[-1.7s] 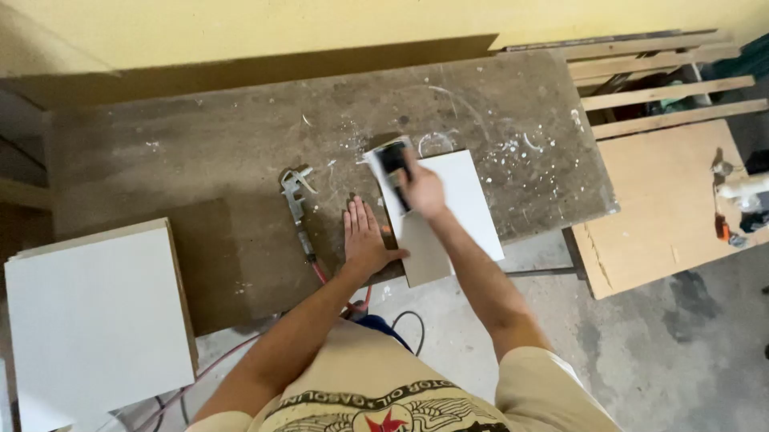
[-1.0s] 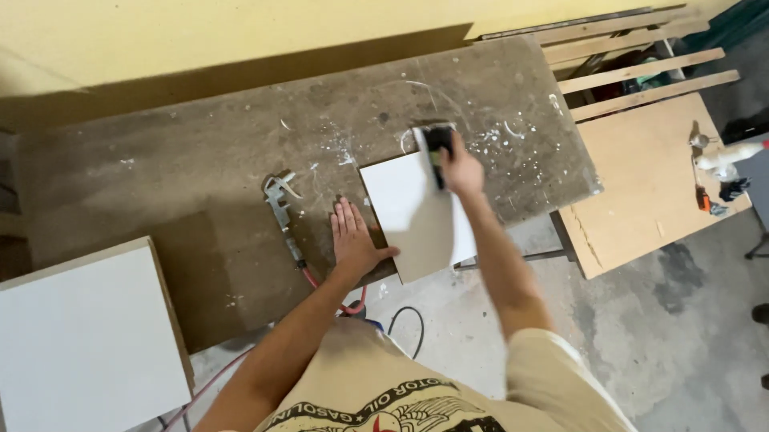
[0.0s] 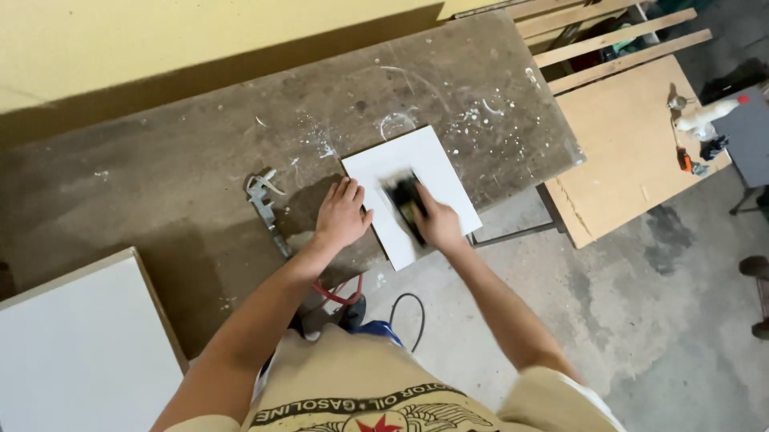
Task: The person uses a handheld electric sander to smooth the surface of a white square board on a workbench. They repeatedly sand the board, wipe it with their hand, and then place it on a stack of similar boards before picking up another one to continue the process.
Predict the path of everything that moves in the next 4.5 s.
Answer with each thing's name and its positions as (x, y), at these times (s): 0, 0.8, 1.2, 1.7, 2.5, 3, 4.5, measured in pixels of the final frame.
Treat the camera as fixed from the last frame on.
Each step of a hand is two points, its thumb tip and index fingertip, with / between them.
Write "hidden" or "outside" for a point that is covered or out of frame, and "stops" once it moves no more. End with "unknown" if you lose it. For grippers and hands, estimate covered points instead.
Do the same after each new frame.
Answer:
black hand sander: (408, 206) (395, 248) (404, 249) (461, 212) (430, 148) (357, 172) (416, 195)
left hand: (374, 212)/(361, 190) (351, 195)/(354, 183) (351, 193)/(356, 183) (375, 216)/(361, 190) (385, 228)/(340, 181) (387, 229)/(335, 183) (357, 166)/(350, 159)
right hand: (415, 209)/(419, 185) (402, 260)/(408, 234) (409, 264)/(415, 235) (469, 211)/(479, 191) (435, 146)/(443, 128) (366, 172)/(362, 148) (417, 202)/(427, 180)

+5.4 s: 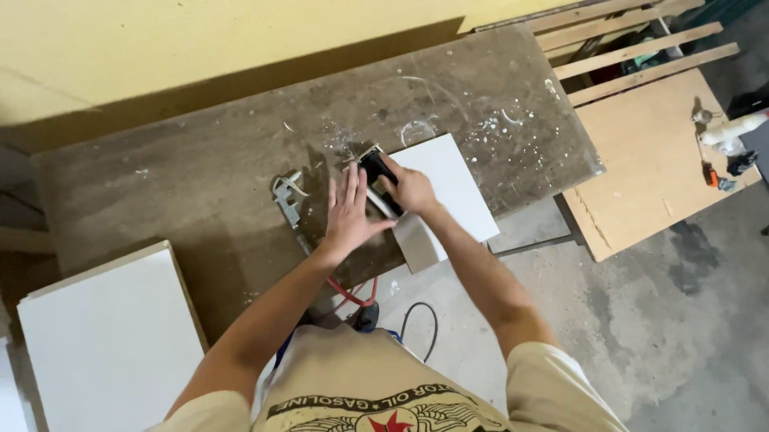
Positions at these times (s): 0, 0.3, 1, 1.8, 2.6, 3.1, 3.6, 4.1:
black hand sander: (380, 180) (275, 249) (259, 253) (255, 245) stops
air blow gun with red hose: (286, 202) (286, 202) (354, 216) (467, 245) (475, 276) (390, 235) (308, 184) (303, 190)
left hand: (396, 225)/(365, 170) (271, 227)/(244, 208) (261, 226)/(257, 217) (444, 180)/(432, 144) (443, 279)/(452, 241) (393, 250)/(392, 230) (323, 210)/(323, 221) (319, 212)/(298, 220)
right hand: (383, 179)/(382, 154) (275, 253)/(281, 226) (346, 219)/(359, 207) (452, 251)/(454, 261) (458, 281)/(464, 285) (378, 238)/(391, 237) (454, 261)/(466, 268) (440, 235)/(439, 233)

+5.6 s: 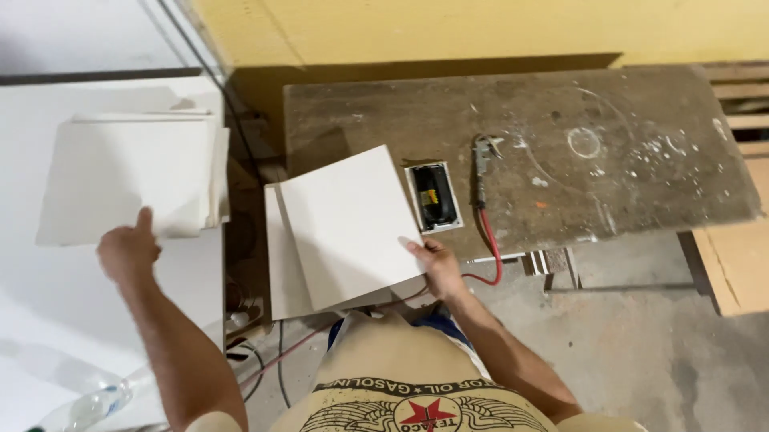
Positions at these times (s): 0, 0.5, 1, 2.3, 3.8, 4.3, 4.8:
black hand sander: (434, 197) (434, 197) (434, 197) (434, 197) (427, 193) (533, 158) (620, 230)
air blow gun with red hose: (483, 166) (483, 166) (483, 166) (588, 224) (453, 160) (451, 169) (451, 169)
white square board: (124, 181) (209, 173) hidden hidden hidden hidden hidden
white square board: (350, 227) (559, 195) (606, 202) (606, 192) (604, 190) stops
left hand: (143, 209)/(155, 250) (507, 183)/(489, 181) (567, 202)/(542, 205) (565, 198)/(564, 181) (438, 184)/(420, 200) (561, 173)/(533, 182) (571, 216)/(559, 164)
right hand: (408, 243)/(404, 242) (593, 260)/(595, 259) (634, 245)/(636, 242) (580, 238)/(578, 233) (445, 173)/(459, 162) (520, 198)/(556, 166) (625, 222)/(642, 221)

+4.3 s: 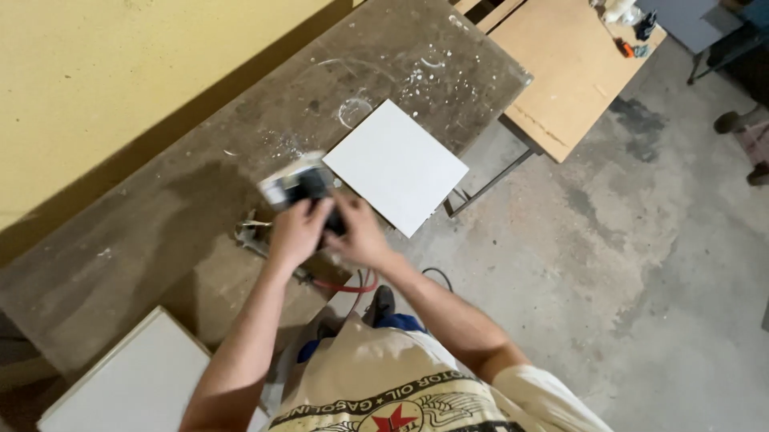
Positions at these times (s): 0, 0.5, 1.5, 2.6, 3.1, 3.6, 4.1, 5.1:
black hand sander: (305, 194) (440, 182) (376, 128) (353, 157) (411, 147) (418, 117) (395, 172) (444, 206)
left hand: (333, 200)/(324, 214) (390, 203)/(351, 160) (392, 207)/(341, 172) (390, 198)/(357, 177) (386, 206)/(353, 161) (389, 202)/(355, 160) (357, 186)/(351, 168) (356, 199)/(352, 172)
right hand: (324, 236)/(331, 189) (436, 176)/(451, 162) (377, 122)/(375, 108) (356, 148)/(351, 131) (413, 142)/(413, 129) (420, 108)/(425, 96) (396, 169)/(400, 155) (447, 202)/(453, 189)

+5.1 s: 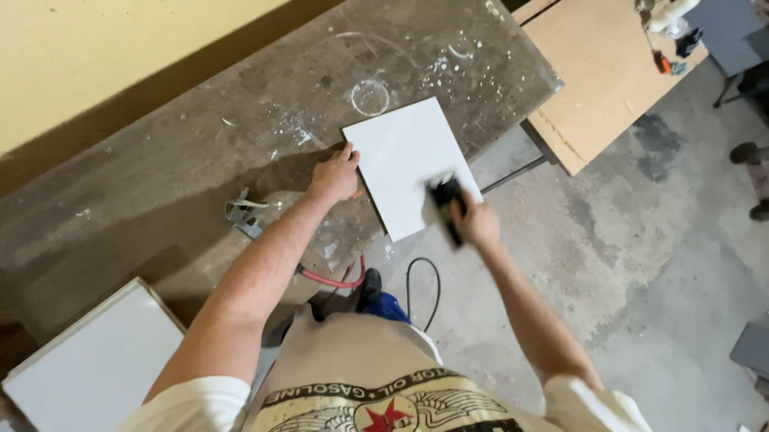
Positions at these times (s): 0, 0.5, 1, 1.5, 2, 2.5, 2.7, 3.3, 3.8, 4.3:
black hand sander: (448, 209) (436, 178) (416, 203) (437, 199) (456, 160) (440, 129) (395, 155) (412, 159) (368, 127) (355, 147)
left hand: (356, 187)/(356, 157) (350, 176)/(354, 152) (383, 203)/(355, 152) (384, 207)/(355, 151) (387, 208)/(362, 151) (384, 209)/(358, 150) (386, 209)/(358, 151) (391, 203)/(336, 162) stops
right hand: (452, 206)/(461, 193) (437, 175)/(447, 163) (418, 205)/(428, 185) (441, 202)/(449, 183) (458, 155)/(468, 143) (443, 122)/(452, 113) (398, 154)/(403, 136) (415, 158)/(417, 141) (369, 119)/(373, 102) (359, 139)/(363, 121)

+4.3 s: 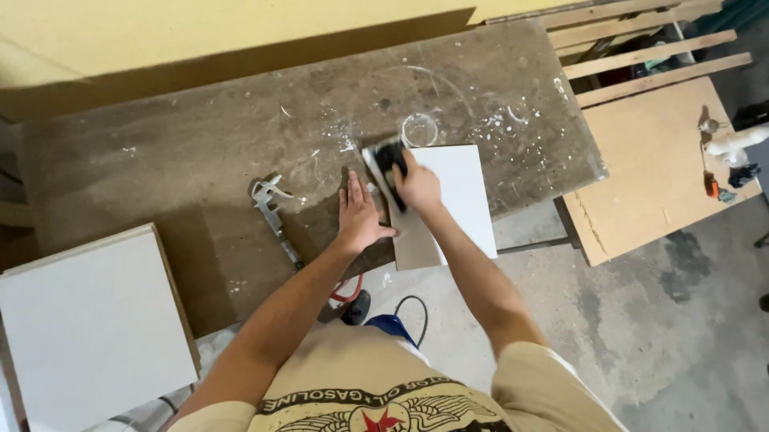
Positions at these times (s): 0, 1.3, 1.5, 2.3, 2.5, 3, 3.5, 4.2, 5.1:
black hand sander: (388, 174) (452, 246) (401, 227) (479, 227) (465, 164) (401, 217) (443, 246) (351, 179) (288, 193)
air blow gun with red hose: (268, 206) (268, 206) (268, 206) (268, 206) (268, 206) (268, 206) (268, 206) (268, 206) (331, 243)
left hand: (399, 236)/(362, 181) (383, 195)/(377, 193) (383, 189)/(375, 189) (390, 202)/(388, 186) (397, 210)/(388, 185) (380, 181)/(389, 164) (393, 213)/(394, 190) (333, 216)/(327, 204) (329, 242)/(321, 232)
right hand: (395, 168)/(404, 153) (455, 245)/(468, 234) (404, 228)/(417, 213) (480, 226)/(493, 215) (467, 158)/(479, 152) (404, 215)/(415, 201) (445, 249)/(457, 233) (355, 171)/(366, 161) (307, 262)/(336, 233)

